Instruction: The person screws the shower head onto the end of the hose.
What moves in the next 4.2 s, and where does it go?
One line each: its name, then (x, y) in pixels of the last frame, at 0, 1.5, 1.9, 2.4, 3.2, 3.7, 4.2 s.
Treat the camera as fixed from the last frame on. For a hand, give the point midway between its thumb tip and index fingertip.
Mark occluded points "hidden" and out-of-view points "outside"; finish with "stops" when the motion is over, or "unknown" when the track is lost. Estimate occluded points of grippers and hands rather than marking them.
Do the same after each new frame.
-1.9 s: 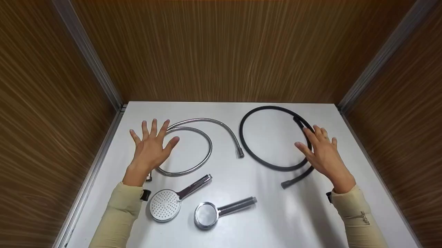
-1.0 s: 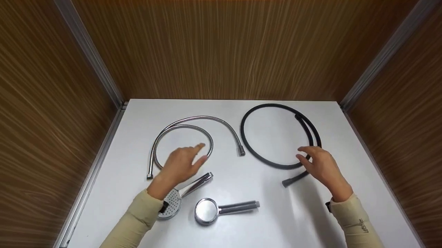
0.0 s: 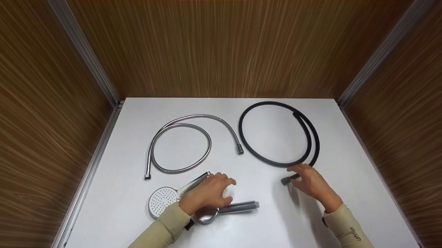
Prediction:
small chrome shower head: (218, 210) (219, 209) (219, 206) (224, 203) (231, 193) (233, 191) (234, 190)
left hand: (237, 189) (247, 208) (247, 205) (252, 198) (259, 189) (260, 186) (262, 186)
right hand: (294, 174) (291, 182) (290, 181) (286, 179) (278, 178) stops

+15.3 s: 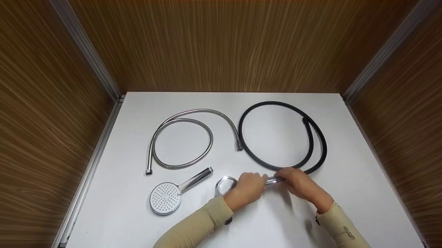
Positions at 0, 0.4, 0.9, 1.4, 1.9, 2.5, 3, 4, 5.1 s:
small chrome shower head: (238, 185) (238, 187) (238, 190) (238, 194) (238, 196) stops
left hand: (266, 183) (266, 184) (266, 185) (266, 188) (266, 189) (265, 187) (248, 170) (219, 170) (208, 176)
right hand: (281, 179) (281, 178) (280, 181) (279, 183) (279, 185) (273, 176) (261, 159) (249, 146) (243, 148)

